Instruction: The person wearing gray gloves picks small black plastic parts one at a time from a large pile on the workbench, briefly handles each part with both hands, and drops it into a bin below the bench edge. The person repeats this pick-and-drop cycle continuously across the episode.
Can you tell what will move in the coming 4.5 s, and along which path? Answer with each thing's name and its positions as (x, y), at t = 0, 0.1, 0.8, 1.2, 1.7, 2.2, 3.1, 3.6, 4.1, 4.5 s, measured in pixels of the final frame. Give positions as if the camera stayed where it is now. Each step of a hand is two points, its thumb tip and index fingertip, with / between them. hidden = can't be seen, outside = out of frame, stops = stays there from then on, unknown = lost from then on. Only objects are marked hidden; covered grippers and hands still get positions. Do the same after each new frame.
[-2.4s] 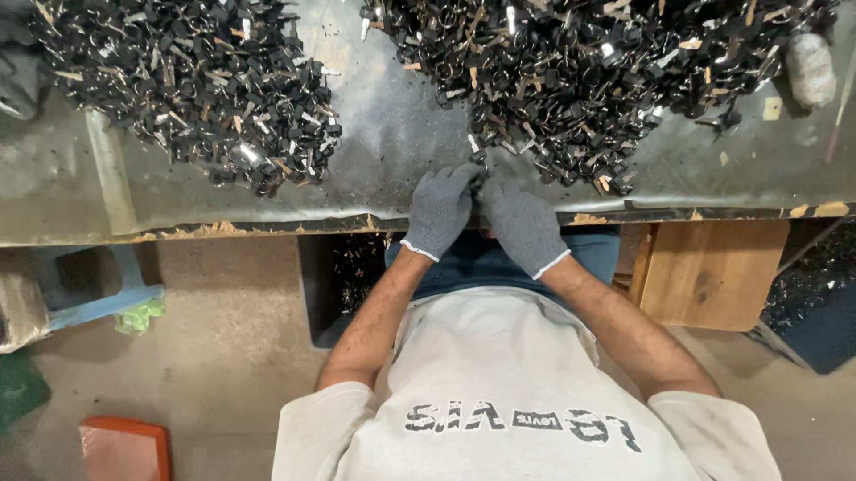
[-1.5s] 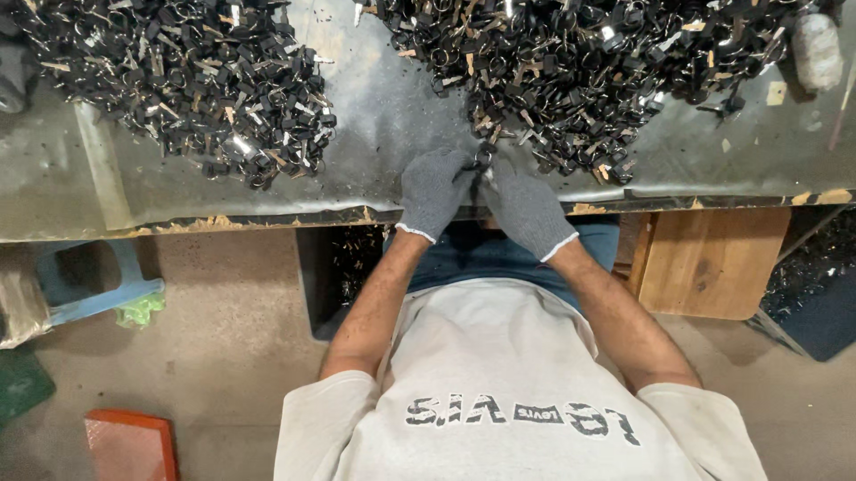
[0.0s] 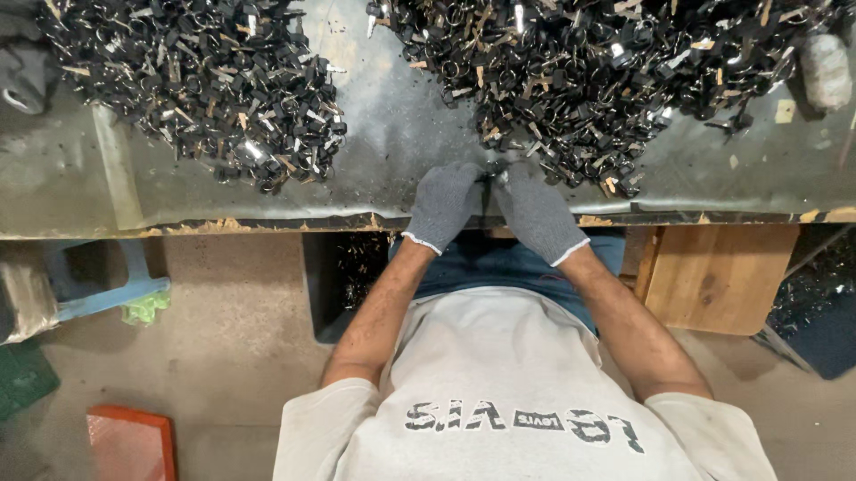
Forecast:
black-headed keys on ring: (494, 168) (492, 169) (490, 176) (490, 185) (483, 175) hidden hidden hidden hidden hidden
small metal trimming tool: hidden hidden (491, 189) (492, 188) (494, 187) (502, 200) (512, 199) hidden hidden hidden
left hand: (477, 186)/(478, 174) (480, 185)/(480, 177) (479, 190)/(488, 171) (472, 197)/(474, 187) (474, 192)/(472, 187) (493, 173)/(493, 167) (492, 186)/(478, 166) (484, 190)/(491, 175) stops
right hand: (497, 194)/(512, 175) (505, 186)/(514, 178) (490, 202)/(499, 185) (492, 226)/(506, 170) (488, 204)/(498, 164) (499, 217)/(505, 176) (509, 213)/(521, 200) (504, 194)/(507, 184) (498, 202)/(508, 169) (501, 194)/(503, 186)

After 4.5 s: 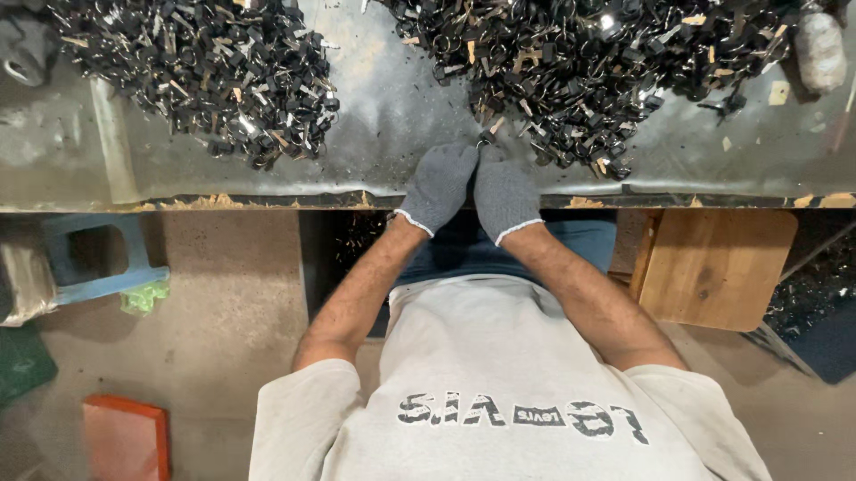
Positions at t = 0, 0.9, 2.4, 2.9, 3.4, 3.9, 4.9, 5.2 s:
black-headed keys on ring: hidden hidden hidden (484, 142) (482, 127) (476, 126) (477, 140) (477, 143)
left hand: (472, 164)/(476, 154) (465, 157)/(469, 144) (469, 165)/(460, 166) (475, 149)/(469, 133) (464, 154)/(466, 144) (465, 154)/(465, 126) (466, 167)/(457, 166) (465, 162)/(458, 163)
right hand: (487, 164)/(490, 155) (491, 165)/(498, 156) (490, 166)/(497, 152) (490, 168)/(504, 164) (490, 163)/(498, 147) (484, 150)/(493, 117) (473, 185)/(473, 165) (488, 170)/(498, 153)

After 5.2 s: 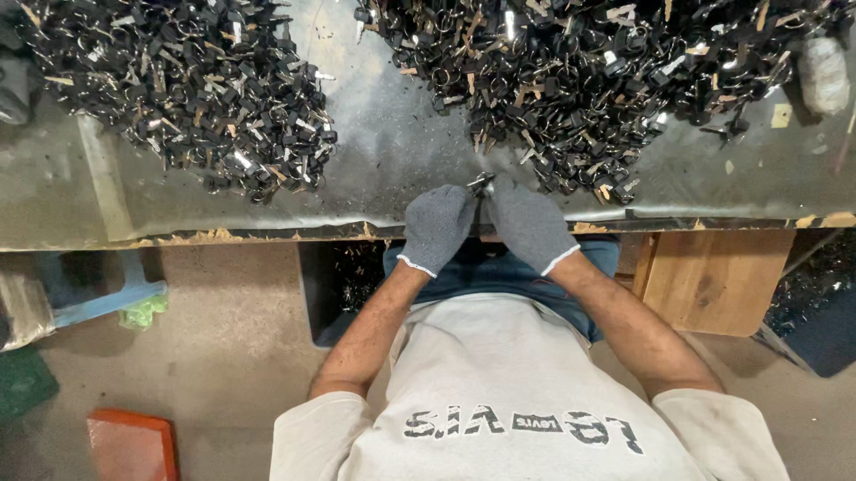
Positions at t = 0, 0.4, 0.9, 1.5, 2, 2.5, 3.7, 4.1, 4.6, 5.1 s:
black-headed keys on ring: hidden hidden hidden hidden hidden (481, 152) (478, 162) stops
small metal trimming tool: hidden (504, 204) (509, 194) (489, 188) (493, 194) (493, 200) hidden hidden hidden (493, 172)
left hand: (470, 203)/(463, 204) (474, 212)/(466, 207) (468, 182)/(465, 173) (467, 189)/(467, 183) (395, 137)/(385, 138) (470, 164)/(460, 131) (466, 182)/(467, 151) (466, 189)/(471, 177) (463, 184)/(468, 162) (465, 192)/(459, 162)
right hand: (493, 210)/(503, 193) (498, 219)/(514, 193) (507, 210)/(526, 181) (484, 205)/(500, 190) (492, 205)/(502, 185) (496, 214)/(503, 180) (495, 200)/(503, 180) (494, 188)/(497, 153) (497, 196)/(503, 176) (488, 186)/(501, 157)

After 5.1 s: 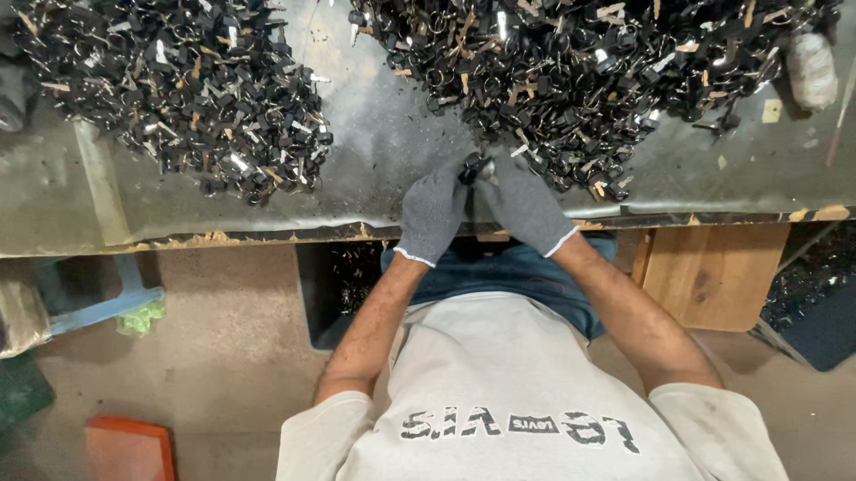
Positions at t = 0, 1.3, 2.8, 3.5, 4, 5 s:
black-headed keys on ring: hidden (483, 176) (471, 164) (475, 167) (473, 179) hidden
small metal trimming tool: (488, 170) hidden hidden hidden (478, 198) (515, 172)
left hand: (461, 190)/(454, 161) (471, 182)/(471, 160) (467, 193)/(471, 181) (466, 199)/(462, 178) (466, 204)/(460, 204) (479, 186)/(474, 161)
right hand: (483, 184)/(495, 155) (498, 201)/(515, 172) (495, 190)/(502, 179) (493, 193)/(501, 161) (478, 212)/(483, 191) (510, 188)/(525, 176)

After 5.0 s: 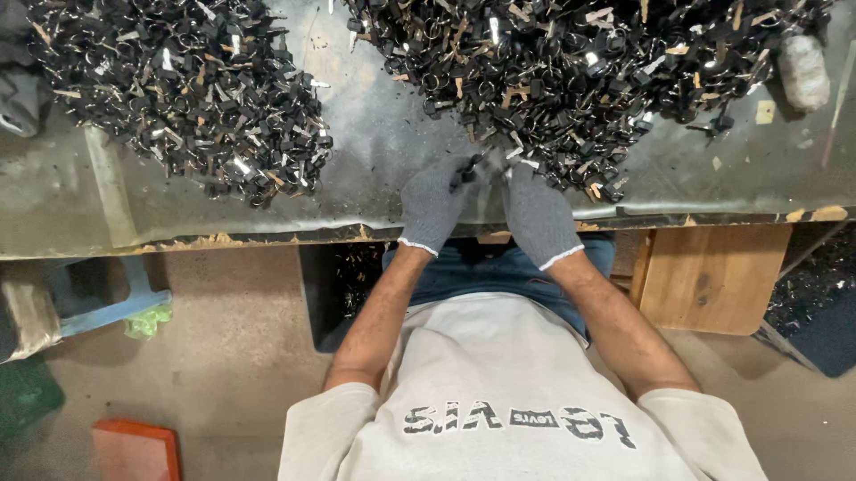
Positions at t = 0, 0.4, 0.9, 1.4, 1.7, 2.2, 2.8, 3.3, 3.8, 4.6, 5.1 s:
black-headed keys on ring: hidden hidden hidden hidden hidden hidden hidden (470, 179) (463, 160) stops
small metal trimming tool: (508, 172) hidden hidden hidden (480, 184) (471, 187) hidden hidden hidden hidden hidden
left hand: (472, 186)/(467, 162) (462, 187)/(460, 174) (462, 189)/(463, 181) (464, 189)/(464, 182) (460, 192)/(463, 177) (456, 191)/(465, 174) (462, 203)/(459, 203) (460, 185)/(450, 173) (456, 189)/(458, 176) (454, 192)/(454, 165) (453, 196)/(453, 183)
right hand: (504, 188)/(518, 177) (479, 194)/(492, 154) (496, 188)/(501, 172) (487, 189)/(489, 159) (484, 197)/(500, 153) (474, 203)/(481, 187) (494, 205)/(495, 187) (470, 225)/(470, 206) (481, 192)/(492, 174) (474, 195)/(483, 159) (483, 196)/(490, 176)

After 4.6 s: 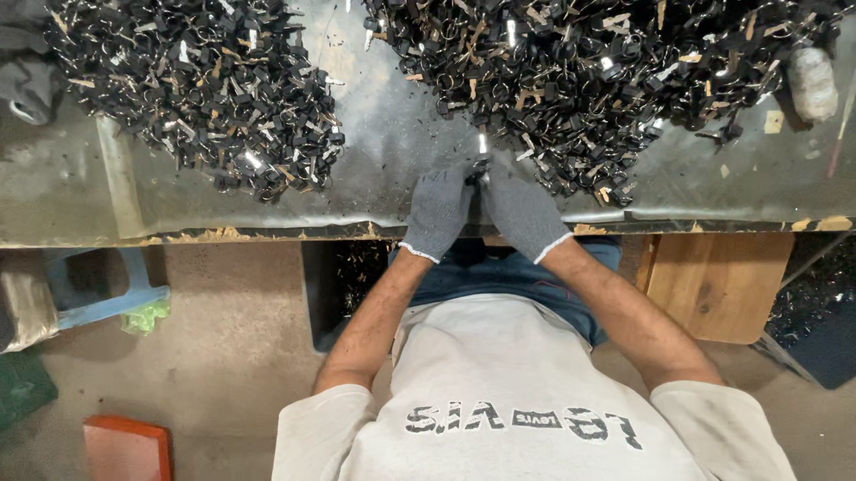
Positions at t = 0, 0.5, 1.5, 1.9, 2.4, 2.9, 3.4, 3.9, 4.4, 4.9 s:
left hand: (468, 191)/(468, 164) (466, 195)/(467, 182) (471, 119)/(460, 111) (484, 189)/(476, 161) (478, 188)/(472, 181) (475, 188)/(475, 182) (476, 193)/(478, 184) (471, 196)/(480, 175) (470, 200)/(469, 188) (477, 200)/(470, 199)
right hand: (487, 194)/(496, 159) (495, 195)/(503, 176) (495, 204)/(503, 179) (495, 207)/(508, 191) (496, 200)/(502, 155) (504, 200)/(511, 188) (489, 204)/(503, 188) (489, 209)/(499, 191) (498, 210)/(505, 187) (493, 201)/(505, 185)

